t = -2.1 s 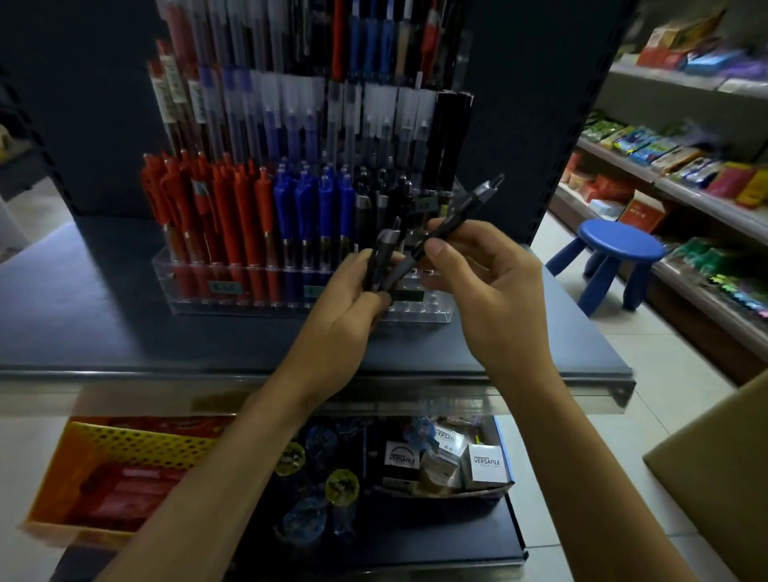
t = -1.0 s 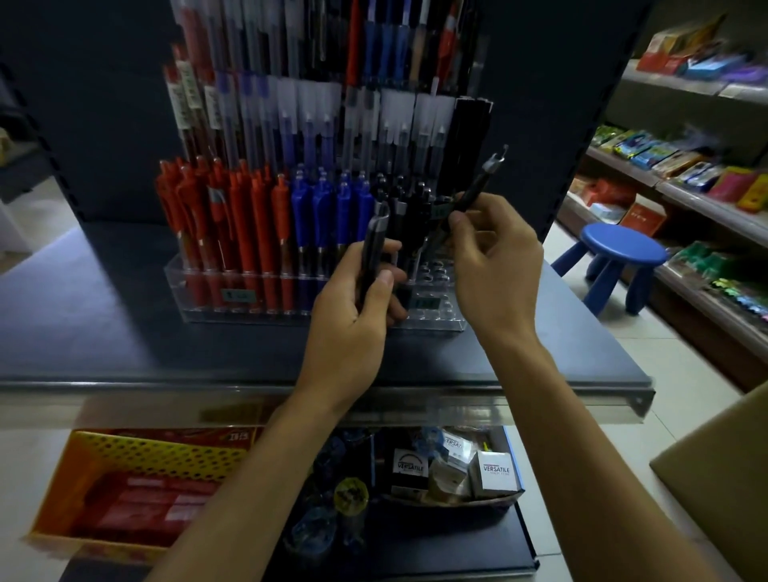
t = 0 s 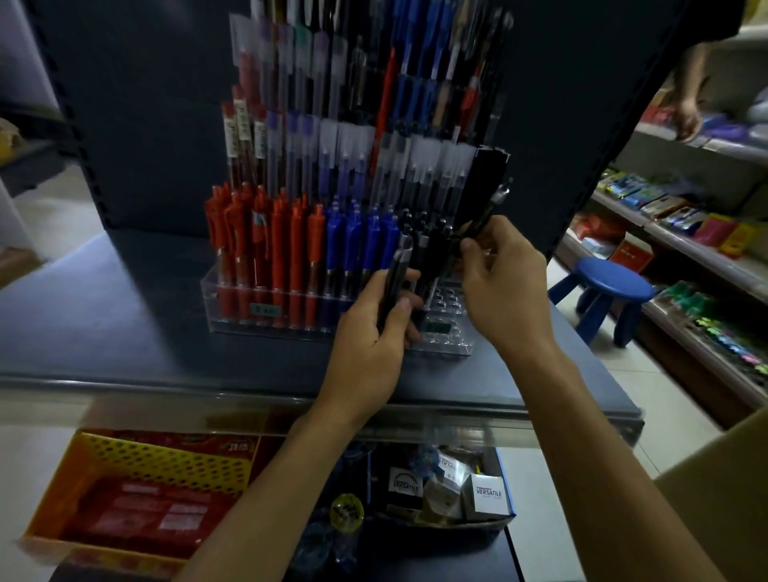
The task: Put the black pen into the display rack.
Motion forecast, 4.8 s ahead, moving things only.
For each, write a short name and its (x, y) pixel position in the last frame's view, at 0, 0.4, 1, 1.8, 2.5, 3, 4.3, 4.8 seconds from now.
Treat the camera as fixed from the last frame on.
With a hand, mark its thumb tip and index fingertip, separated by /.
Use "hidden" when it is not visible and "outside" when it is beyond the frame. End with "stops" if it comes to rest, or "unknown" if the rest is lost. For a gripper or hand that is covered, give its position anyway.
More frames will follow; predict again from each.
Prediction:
black pen with grey clip: (479, 224) (476, 234) (452, 263) (452, 261) hidden hidden hidden hidden
black pen with grey clip: (394, 283) (389, 290) (389, 289) (387, 290) (399, 289) (422, 300) (452, 275) hidden
left hand: (407, 295)/(426, 274) (404, 293)/(420, 272) (404, 292)/(421, 270) (403, 293)/(419, 273) (417, 296)/(430, 287) (429, 319)/(457, 293) (381, 353)/(400, 318) (378, 356)/(398, 303)
right hand: (467, 237)/(464, 241) (470, 239)/(466, 243) (444, 268)/(445, 265) (444, 264)/(443, 277) (436, 287)/(426, 302) (418, 306)/(425, 306) (447, 272)/(449, 268) (444, 307)/(451, 280)

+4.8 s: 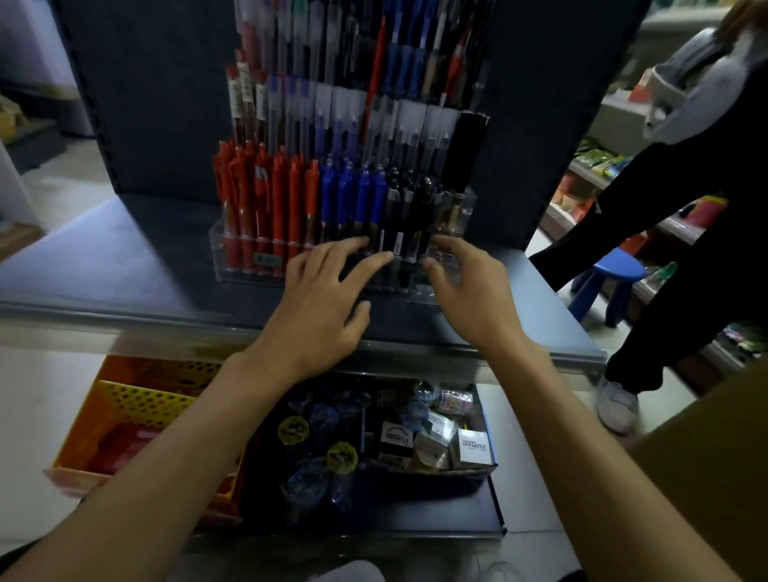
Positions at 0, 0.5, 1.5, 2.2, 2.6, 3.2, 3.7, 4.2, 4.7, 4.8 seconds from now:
left hand: (368, 299)/(386, 252) (357, 332)/(375, 277) outside/(294, 549) outside outside outside outside outside outside outside
right hand: (428, 257)/(435, 236) (394, 332)/(403, 276) outside/(307, 579) outside outside outside outside outside outside outside

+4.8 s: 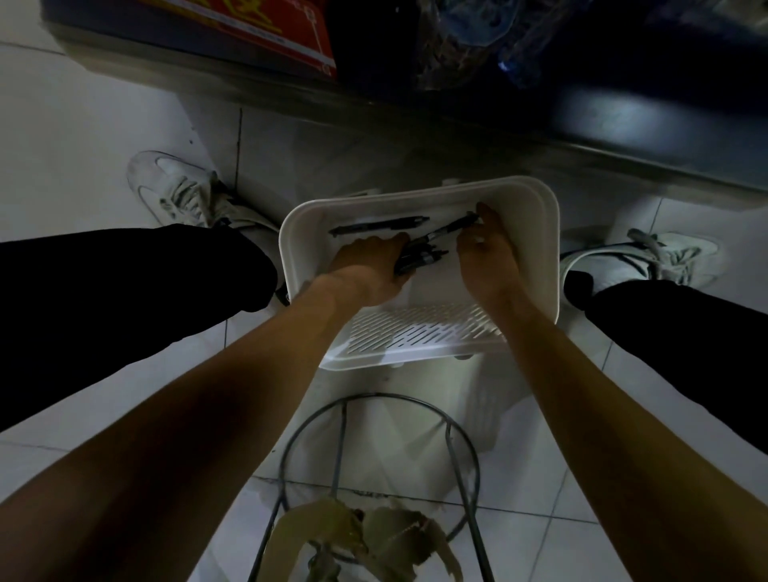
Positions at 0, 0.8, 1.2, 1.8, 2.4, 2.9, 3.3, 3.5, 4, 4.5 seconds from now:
bunch of black pens: (408, 254) (394, 248) (397, 247) (389, 264) (508, 2) hidden hidden hidden hidden hidden
left hand: (413, 267)/(406, 236) (384, 252)/(397, 219) (372, 257)/(394, 215) (410, 280)/(413, 265) (647, 48)/outside unknown
right hand: (466, 235)/(471, 207) (470, 246)/(461, 230) (468, 242)/(459, 232) (481, 251)/(470, 257) outside/(683, 129) unknown

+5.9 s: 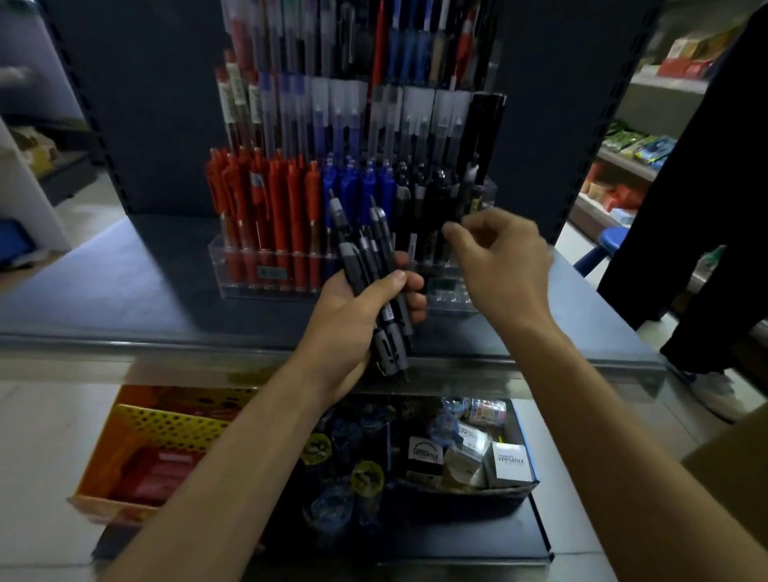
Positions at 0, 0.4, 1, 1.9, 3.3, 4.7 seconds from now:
bunch of black pens: (373, 288) (370, 289) (377, 287) (376, 286) (356, 256) (371, 266)
black pen with grey clip: (457, 222) (445, 239) (448, 234) hidden hidden hidden
black pen with grey clip: hidden hidden hidden (422, 273) (450, 230) (449, 226)
left hand: (401, 271)/(415, 260) (401, 272)/(414, 261) (404, 274)/(420, 260) (417, 277)/(418, 271) (377, 257)/(385, 228) (390, 248)/(405, 234)
right hand: (445, 221)/(451, 237) (441, 246)/(450, 246) (445, 243)/(450, 240) (412, 300)/(432, 288) (456, 221)/(452, 219) (461, 247)/(459, 250)

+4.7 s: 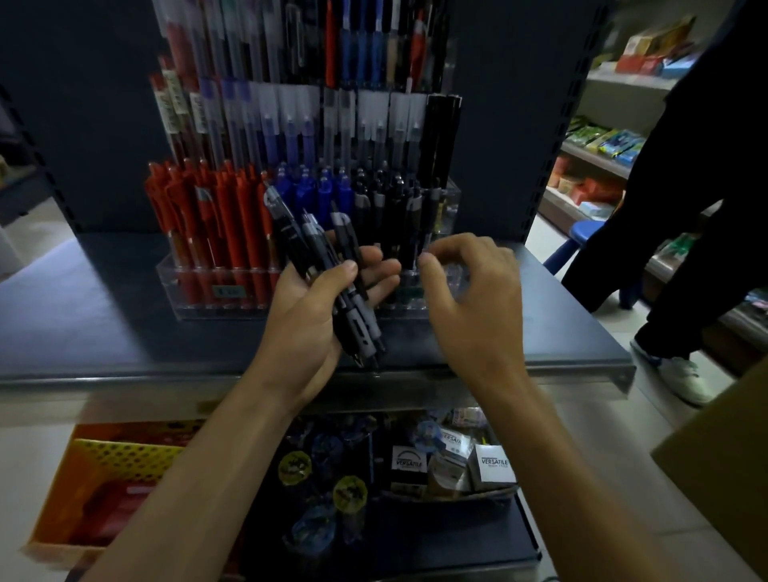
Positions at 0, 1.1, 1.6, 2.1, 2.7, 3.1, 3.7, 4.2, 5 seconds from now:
bunch of black pens: (332, 280) (306, 262) (289, 253) (310, 254) (327, 248) (331, 249) (337, 254) (338, 254) (352, 256)
black pen with grey clip: hidden (344, 269) (386, 251) (479, 193) (441, 219) (431, 230) (428, 231) (430, 231) hidden
left hand: (351, 260)/(366, 245) (327, 247)/(337, 216) (313, 237)/(308, 196) (338, 239)/(336, 198) (347, 236)/(352, 202) (351, 235)/(358, 203) (357, 241)/(366, 210) (359, 245)/(367, 212) (382, 257)/(394, 226)
right hand: (425, 255)/(424, 258) (342, 282)/(340, 275) (372, 264)/(383, 251) (467, 200)/(469, 205) (435, 225)/(434, 219) (427, 242)/(433, 238) (427, 240)/(430, 241) (430, 251)/(429, 220) (385, 287)/(392, 287)

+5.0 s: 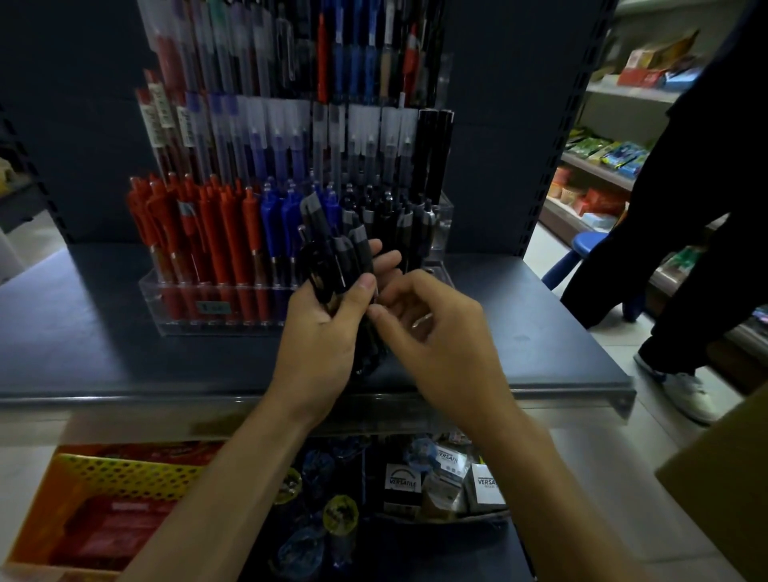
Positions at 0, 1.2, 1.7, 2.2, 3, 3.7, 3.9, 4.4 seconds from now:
bunch of black pens: (337, 274) (319, 267) (328, 270) (301, 273) (248, 263) (302, 252) (311, 265) (327, 255)
black pen with grey clip: (368, 283) (419, 249) (420, 249) hidden hidden hidden hidden hidden
black pen with grey clip: hidden hidden hidden (327, 288) (302, 274) (355, 271) (345, 279) (479, 207)
left hand: (368, 275)/(382, 243) (348, 259)/(367, 244) (350, 288)/(373, 266) (336, 271)/(357, 235) (274, 250)/(301, 217) (317, 257)/(327, 247) (325, 269)/(352, 268) (343, 275)/(353, 265)
right hand: (371, 306)/(379, 306) (413, 269)/(419, 261) (417, 269)/(434, 245) (339, 293)/(332, 281) (298, 275)/(292, 265) (353, 270)/(356, 266) (336, 287)/(335, 279) (472, 212)/(478, 211)

